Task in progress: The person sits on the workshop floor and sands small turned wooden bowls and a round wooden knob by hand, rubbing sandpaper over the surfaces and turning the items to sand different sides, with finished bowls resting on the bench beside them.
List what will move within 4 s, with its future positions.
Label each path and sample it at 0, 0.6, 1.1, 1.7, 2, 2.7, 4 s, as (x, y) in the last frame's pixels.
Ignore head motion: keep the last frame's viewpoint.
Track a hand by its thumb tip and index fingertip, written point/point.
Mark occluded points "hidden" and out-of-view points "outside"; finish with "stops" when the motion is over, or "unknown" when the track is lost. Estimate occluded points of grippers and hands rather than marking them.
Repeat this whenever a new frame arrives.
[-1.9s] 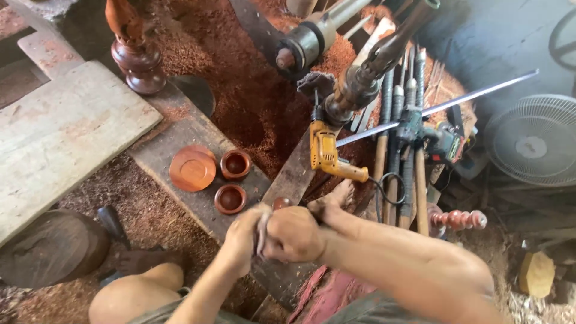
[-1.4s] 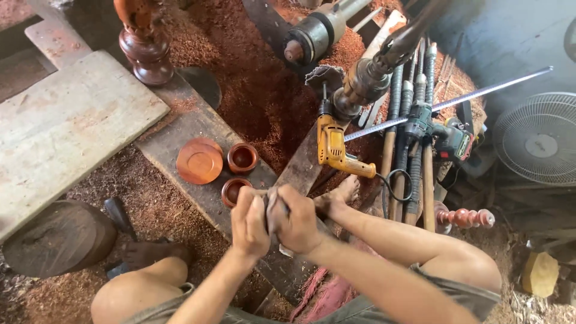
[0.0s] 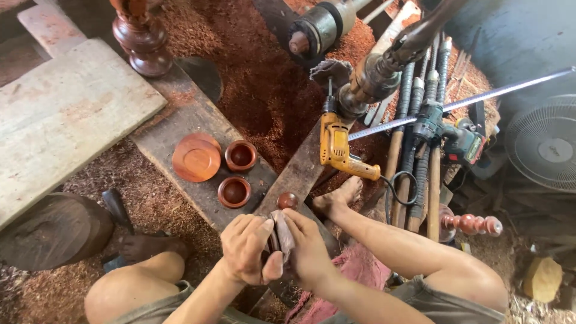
folded piece of sandpaper: (284, 234) (272, 219) (272, 227) (255, 231) (252, 216) (264, 207) (258, 227)
dull round wooden lid with knob: (271, 241) (261, 221) hidden hidden hidden hidden (248, 221)
left hand: (276, 244)/(270, 228) (264, 215)/(262, 205) (258, 199)/(273, 215) (235, 191)/(253, 213) (236, 189)/(251, 203) (245, 191)/(250, 199) (242, 199)/(263, 203)
right hand: (282, 220)/(279, 228) (268, 205)/(265, 215) (268, 226)/(276, 223) (258, 236)/(267, 231) (251, 225)/(256, 225) (259, 198)/(258, 214) (271, 234)/(266, 201)

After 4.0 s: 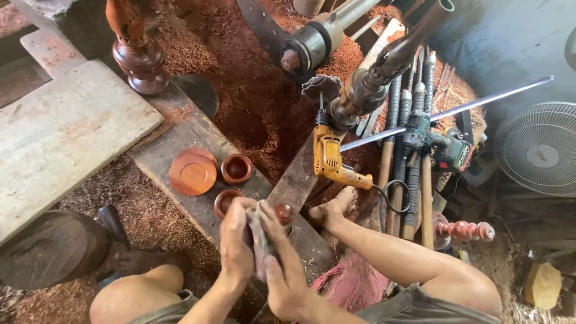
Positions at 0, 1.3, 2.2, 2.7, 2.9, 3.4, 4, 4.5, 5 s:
folded piece of sandpaper: (259, 241) (270, 263) (358, 253) (335, 302) (327, 280) (300, 264) (322, 265) (333, 230) (328, 231)
dull round wooden lid with knob: (248, 236) hidden (275, 246) (285, 264) (289, 272) (299, 292) (314, 278) (318, 236) (310, 226)
left hand: (243, 213)/(264, 218) (245, 195)/(259, 204) (259, 217)/(296, 219) (295, 264)/(306, 280) (312, 273)/(309, 293) (289, 259)/(301, 273) (292, 249)/(308, 266) (304, 208)/(311, 230) (292, 211)/(306, 229)
right hand: (272, 248)/(266, 216) (345, 280)/(341, 255) (353, 276)/(353, 259) (378, 312)/(349, 298) (335, 280)/(326, 273) (305, 258)/(291, 259) (327, 247)/(315, 255) (334, 228)/(315, 218) (331, 220)/(314, 215)

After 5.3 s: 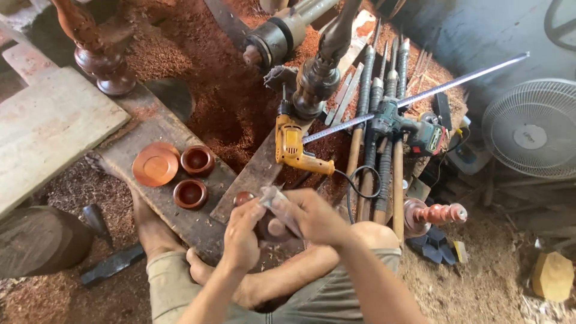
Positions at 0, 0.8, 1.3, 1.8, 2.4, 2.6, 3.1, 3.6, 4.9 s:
folded piece of sandpaper: (282, 210) (285, 210) (283, 216) (287, 249) (277, 208) (280, 220) (289, 257) (288, 223) (265, 280)
dull round wooden lid with knob: (275, 226) (282, 229) (271, 224) (271, 219) (272, 225) (269, 236) (262, 227) (269, 235) (247, 228)
left hand: (261, 207)/(275, 202) (266, 213)/(274, 226) (254, 210)/(268, 225) (246, 205)/(259, 224) (258, 211)/(276, 223) (258, 222)/(265, 218) (243, 219)/(255, 234) (252, 231)/(267, 228) (227, 215)/(245, 225)
right hand: (278, 196)/(273, 210) (289, 197)/(281, 208) (287, 212)/(272, 214) (292, 238)/(286, 251) (274, 198)/(269, 212) (278, 213)/(272, 224) (293, 251)/(286, 261) (289, 209)/(280, 229) (273, 262)/(270, 263)

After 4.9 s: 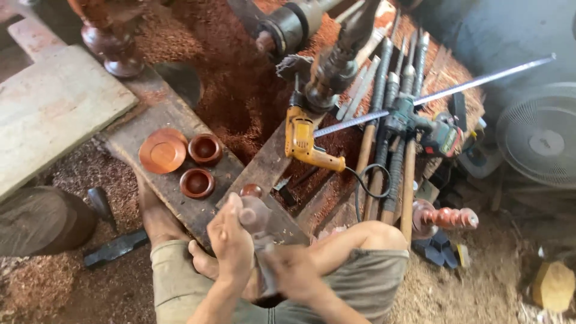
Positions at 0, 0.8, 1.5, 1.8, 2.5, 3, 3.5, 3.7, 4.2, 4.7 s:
folded piece of sandpaper: (266, 268) (271, 216) (266, 211) (272, 224) (326, 238) (318, 237) (296, 228) (299, 218) (303, 220) (305, 231)
dull round wooden lid with knob: (251, 215) (258, 226) (256, 224) (258, 226) (258, 247) hidden hidden hidden hidden hidden
glossy red wooden lid with knob: (252, 193) (252, 193) (252, 193) (252, 193) (252, 193) (313, 221) (286, 236) (292, 231) (296, 237) (293, 239)
left hand: (230, 200)/(249, 212) (243, 210)/(255, 225) (245, 204)/(260, 207) (240, 206)/(256, 214) (258, 210)/(246, 212) (307, 232)/(303, 219) (277, 209)/(280, 222) (280, 203)/(279, 219) (287, 205)/(282, 226) (278, 207)/(279, 228)
right hand: (275, 250)/(272, 251) (271, 212)/(261, 212) (263, 203)/(260, 215) (272, 216)/(267, 220) (327, 233)/(325, 244) (315, 220)/(298, 226) (298, 221)/(286, 224) (300, 210)/(288, 212) (305, 203)/(293, 217) (299, 228)/(291, 230)

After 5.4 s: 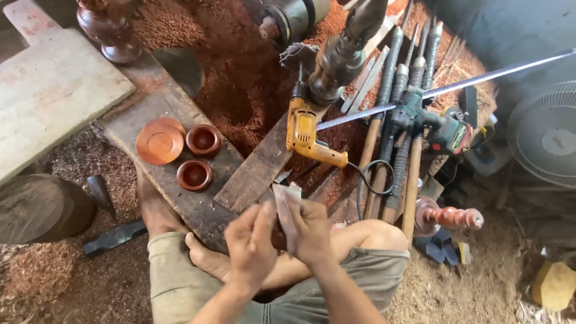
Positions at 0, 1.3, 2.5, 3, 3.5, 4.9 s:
folded piece of sandpaper: (288, 214) (296, 204) (287, 211) (282, 224) (282, 211) (279, 221)
glossy red wooden lid with knob: (279, 238) (284, 219) (270, 221) (268, 209) (264, 214) (254, 209)
left hand: (265, 207)/(269, 223) (264, 192)/(269, 215) (254, 193)/(269, 200) (257, 192)/(267, 211) (257, 196)/(263, 208) (241, 192)/(253, 202)
right hand: (294, 213)/(286, 217) (290, 194)/(293, 202) (273, 201)/(269, 208) (284, 205)/(284, 216) (279, 195)/(275, 195) (279, 198)/(266, 195)

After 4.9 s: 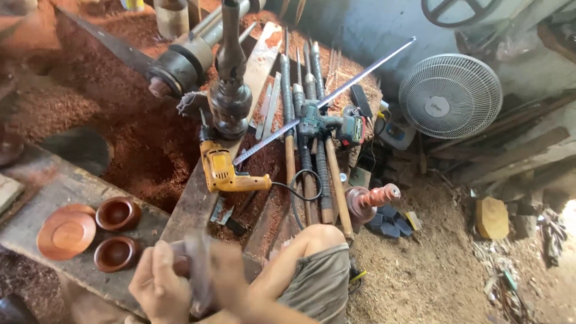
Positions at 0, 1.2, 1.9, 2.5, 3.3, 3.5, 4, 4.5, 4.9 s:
folded piece of sandpaper: (199, 268) (209, 240) (210, 250) (206, 279) (227, 258) (212, 264) (202, 293) (243, 284) (212, 266)
glossy red wooden lid with knob: (182, 263) (210, 262) (199, 263) (177, 269) (193, 285) (194, 287) (183, 277) (179, 287) (201, 287)
left hand: (158, 251)/(177, 257) (189, 248)/(207, 242) (182, 248)/(189, 250) (162, 264)/(171, 261) (165, 263)/(177, 269) (168, 262)/(189, 273) (158, 265)/(180, 274) (166, 264)/(171, 285) (186, 264)/(193, 270)
right hand: (191, 246)/(180, 247) (199, 232)/(196, 236) (200, 240)/(191, 240) (208, 266)/(204, 273) (209, 242)/(213, 265) (196, 247)/(196, 258) (194, 275)/(199, 279) (240, 273)/(237, 271) (221, 264)/(213, 243)

